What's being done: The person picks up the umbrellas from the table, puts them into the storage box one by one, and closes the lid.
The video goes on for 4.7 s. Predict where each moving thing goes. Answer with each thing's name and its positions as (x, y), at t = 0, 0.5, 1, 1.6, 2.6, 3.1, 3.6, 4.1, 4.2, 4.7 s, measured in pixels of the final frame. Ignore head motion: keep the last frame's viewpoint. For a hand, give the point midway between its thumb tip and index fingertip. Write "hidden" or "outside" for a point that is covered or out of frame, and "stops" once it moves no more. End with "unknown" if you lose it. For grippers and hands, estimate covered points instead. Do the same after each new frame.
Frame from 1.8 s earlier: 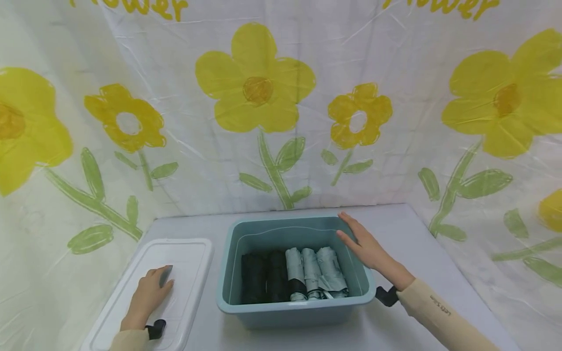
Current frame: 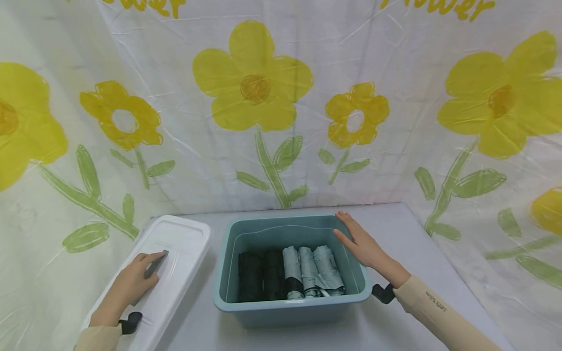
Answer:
white storage box lid: (149, 278) (154, 272) (159, 266) (171, 261) (198, 254) (212, 253) (224, 255) (233, 255) (236, 256) (251, 256)
left hand: (155, 265) (159, 258) (163, 255) (176, 251) (203, 244) (219, 243) (230, 244) (241, 247) (244, 248) (257, 250)

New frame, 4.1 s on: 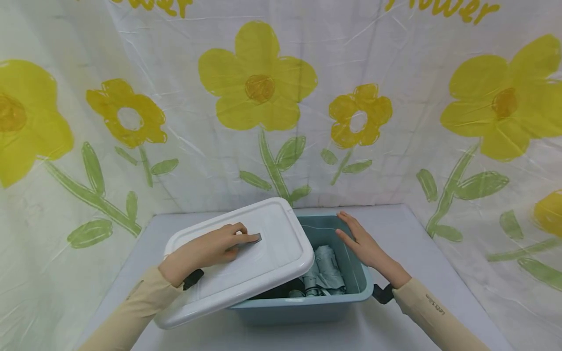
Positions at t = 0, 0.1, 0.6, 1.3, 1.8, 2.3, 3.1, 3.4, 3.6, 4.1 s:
white storage box lid: (236, 253) (239, 254) (253, 254) (269, 253) (279, 253) (288, 253) (290, 252) (292, 251) (294, 252) hidden
left hand: (244, 245) (247, 246) (260, 248) (277, 251) (286, 252) (295, 253) (295, 251) (297, 251) (300, 252) unknown

